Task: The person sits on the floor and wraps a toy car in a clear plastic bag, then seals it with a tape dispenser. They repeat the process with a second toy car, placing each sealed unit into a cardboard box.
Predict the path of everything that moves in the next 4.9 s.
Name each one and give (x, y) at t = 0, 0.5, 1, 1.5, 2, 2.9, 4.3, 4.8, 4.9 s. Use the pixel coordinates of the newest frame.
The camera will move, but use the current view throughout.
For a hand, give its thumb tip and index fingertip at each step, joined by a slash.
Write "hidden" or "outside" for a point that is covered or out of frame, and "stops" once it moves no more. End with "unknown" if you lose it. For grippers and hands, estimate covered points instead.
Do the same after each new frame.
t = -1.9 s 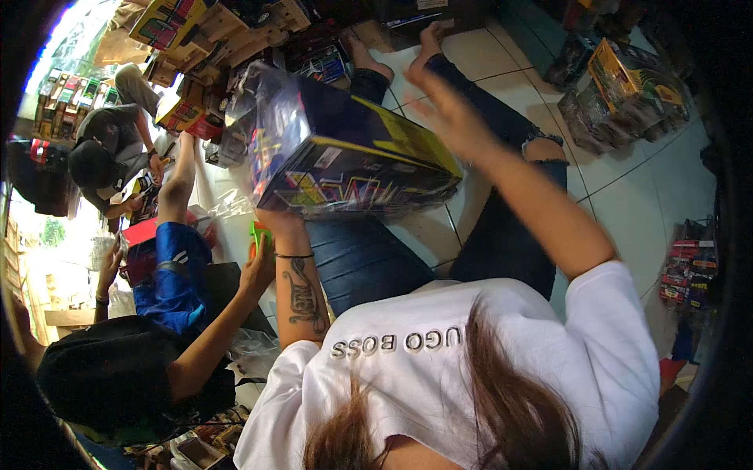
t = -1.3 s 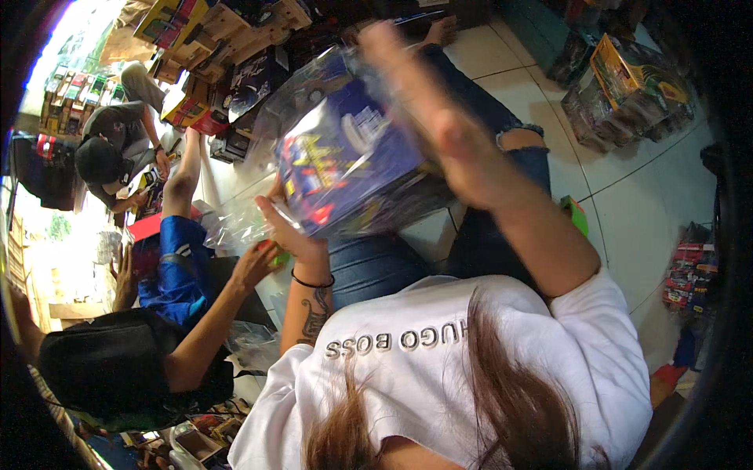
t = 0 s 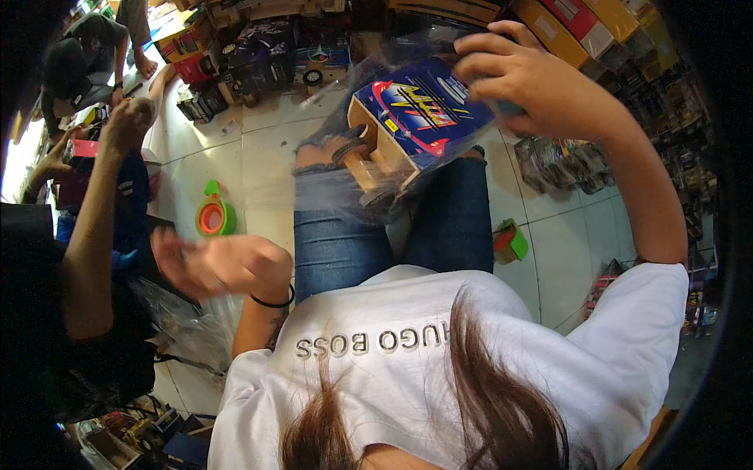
blue wooden toy bus: (412, 127) (417, 128) (412, 113) (407, 114) (405, 112) (413, 105) (415, 111) (411, 121) (406, 116)
clear plastic bag: (335, 147) (336, 145) (335, 135) (320, 156) (319, 159) (319, 153) (310, 153) (316, 159) (315, 157)
left hand: (255, 257)/(209, 231) (462, 198)/(470, 141) (454, 186)/(443, 120) (465, 184)/(426, 106) (466, 171)/(422, 99) (451, 151)/(439, 107) (442, 183)/(413, 120) (486, 208)/(483, 141) (469, 190)/(455, 126)
right hand: (493, 113)/(484, 99) (454, 72)/(429, 42) (416, 67)/(422, 60) (437, 90)/(428, 82) (434, 90)/(426, 83) (452, 99)/(434, 90) (430, 76)/(421, 66) (436, 77)/(443, 71) (436, 78)/(442, 72)

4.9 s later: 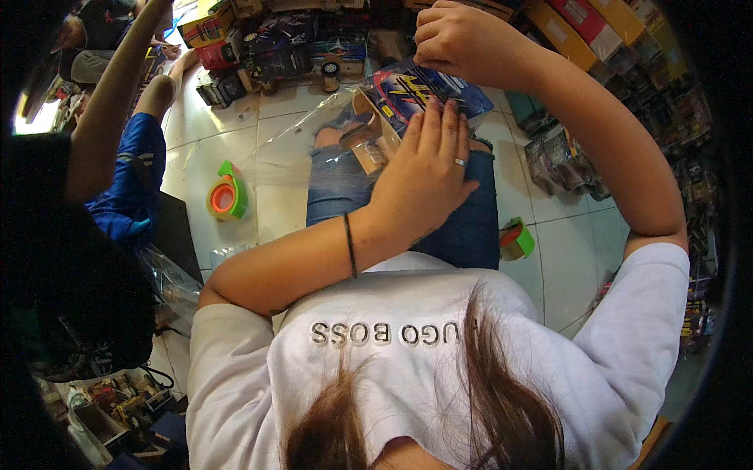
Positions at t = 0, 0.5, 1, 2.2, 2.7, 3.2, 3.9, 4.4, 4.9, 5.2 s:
blue wooden toy bus: (414, 112) (415, 104) (410, 101) (412, 88) (405, 99) (409, 103) (414, 92) (415, 94) (430, 103) (429, 101)
clear plastic bag: (324, 143) (322, 144) (320, 138) (327, 132) (323, 136) (316, 142) (320, 139) (322, 140) (334, 127) (323, 138)
left hand: (471, 182)/(457, 119) (455, 155)/(427, 96) (440, 132)/(426, 87) (451, 139)/(437, 102) (444, 161)/(444, 124) (438, 127)/(420, 95) (428, 128)/(419, 98) (444, 136)/(431, 95) (439, 132)/(417, 94) (439, 131)/(421, 95)
right hand: (439, 73)/(445, 68) (440, 80)/(433, 76) (446, 85)/(432, 82) (449, 103)/(437, 89) (448, 105)/(428, 87) (442, 104)/(434, 89) (439, 108)/(427, 90) (443, 106)/(434, 91) (540, 175)/(571, 164) (517, 237)/(527, 247)

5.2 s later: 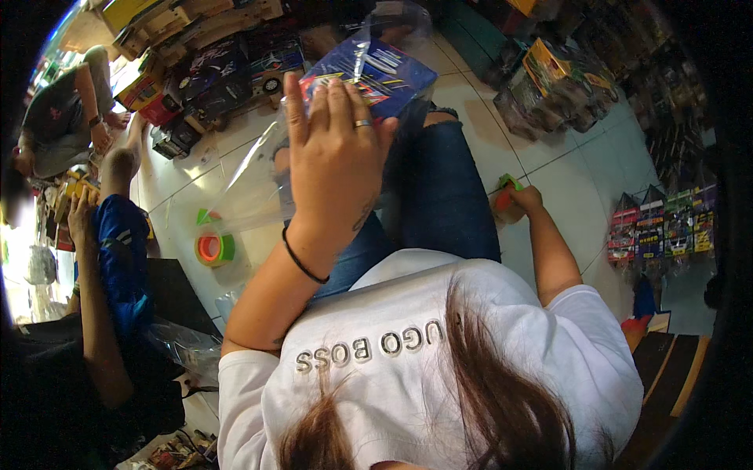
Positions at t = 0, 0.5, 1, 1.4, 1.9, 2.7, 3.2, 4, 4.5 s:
blue wooden toy bus: (365, 88) (358, 99) (352, 112) (334, 130) (372, 100) (360, 111) (355, 100) (364, 129) (374, 156)
clear plastic bag: (268, 164) (275, 178) (277, 179) (277, 180) (281, 176) (281, 162) (316, 83) (341, 111) (352, 134)
green and orange tape dispenser: (508, 201) (229, 92) (285, 37) (295, 105) (506, 216) (506, 185) (527, 195) hidden hidden
left hand: (381, 118)/(350, 86) (395, 123)/(351, 90) (412, 137)/(367, 101) (401, 135)/(355, 99) (401, 133)/(355, 93) (377, 225)/(407, 190) (313, 58)/(282, 66) (222, 130)/(223, 151) (249, 162)/(245, 161)
right hand: (510, 191)/(523, 197) outside (330, 18)/(326, 11) (376, 30)/(344, 2) (535, 245)/(523, 188) (514, 180)/(522, 178) (376, 208)/(407, 128) (483, 62)/(469, 65) (491, 89)/(483, 91)

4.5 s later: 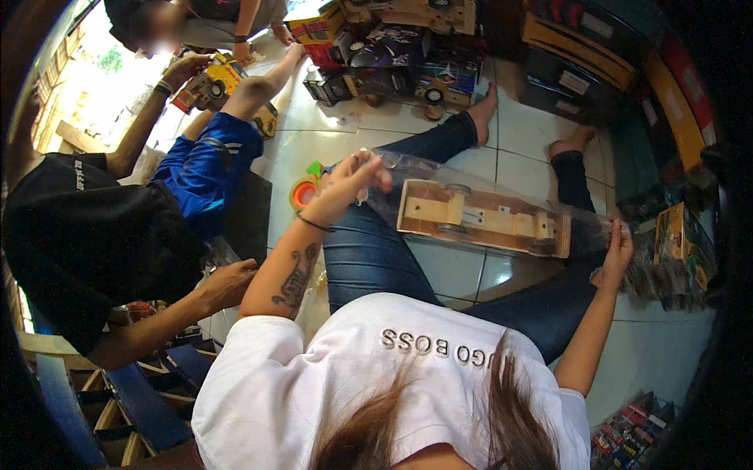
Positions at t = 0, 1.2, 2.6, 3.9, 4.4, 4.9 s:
clear plastic bag: (476, 188) (489, 199) (478, 207) (497, 203) (483, 204) (486, 198)
left hand: (376, 157)/(374, 151) (486, 191)/(473, 191) (488, 191)/(480, 196) (476, 199)/(476, 195) (447, 202)/(447, 194) (466, 197)/(476, 174)
right hand: (616, 222)/(610, 218) (493, 202)/(496, 190) (495, 205)/(496, 187) (557, 223)/(554, 215) (499, 216)/(499, 200) (502, 209)/(505, 204)

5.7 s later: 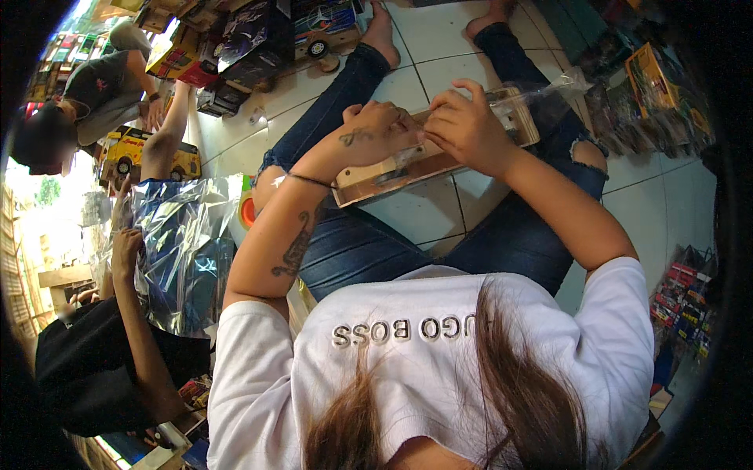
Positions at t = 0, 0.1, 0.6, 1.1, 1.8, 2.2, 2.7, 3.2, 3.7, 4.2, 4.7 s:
blue wooden toy bus: (424, 153) (423, 152) (422, 150) (439, 146) (430, 158) (423, 153) (432, 154) (428, 156) (422, 150) (437, 151) (438, 145)
clear plastic bag: (412, 135) (405, 141) (399, 137) (428, 127) (422, 137) (400, 143) (425, 137) (420, 141) (399, 142) (423, 142) (440, 128)
left hand: (414, 139)/(404, 130) (389, 158)/(387, 140) (293, 149)/(285, 135) (411, 135)/(409, 129) (414, 140)/(410, 134) (277, 194)/(272, 189) (419, 135)/(416, 129) (413, 132)/(402, 122) (270, 171)/(269, 171) (418, 143)/(415, 135) (420, 142)/(416, 142)
right hand: (432, 138)/(430, 129) (432, 139)/(432, 130) (425, 136)/(427, 129) (465, 127)/(462, 116) (435, 145)/(431, 125) (432, 139)/(432, 132) (435, 134)/(435, 126) (434, 142)/(433, 133) (426, 139)/(426, 132) (426, 141)/(425, 133) (583, 86)/(580, 71)

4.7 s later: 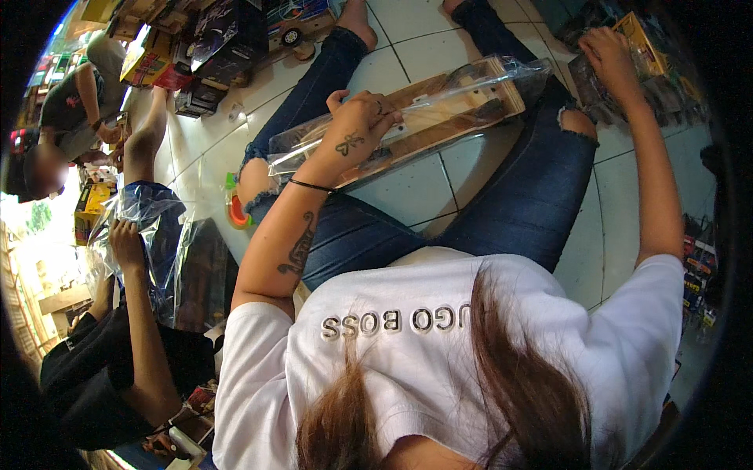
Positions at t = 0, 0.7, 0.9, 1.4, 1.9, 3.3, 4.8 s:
blue wooden toy bus: (418, 120) (414, 126) (414, 116) (407, 104) (405, 109) (403, 112) (397, 105)
clear plastic bag: (418, 103) (414, 109) (420, 101) (412, 81) (400, 98) (390, 100) (382, 99)
green and orange tape dispenser: hidden hidden hidden (581, 173) (409, 40) (453, 105) (577, 168)
left hand: (399, 118)/(395, 119) (408, 116)/(403, 107) (395, 119)/(393, 109) (393, 102)/(388, 100) (400, 108)/(394, 102) (404, 104)/(403, 102) (372, 41)/(375, 51)
right hand: (561, 51)/(558, 37) (422, 106)/(425, 101) (550, 103)/(559, 89) (587, 174)/(587, 174) (410, 18)/outside (453, 102)/(452, 72) (396, 120)/(433, 93)

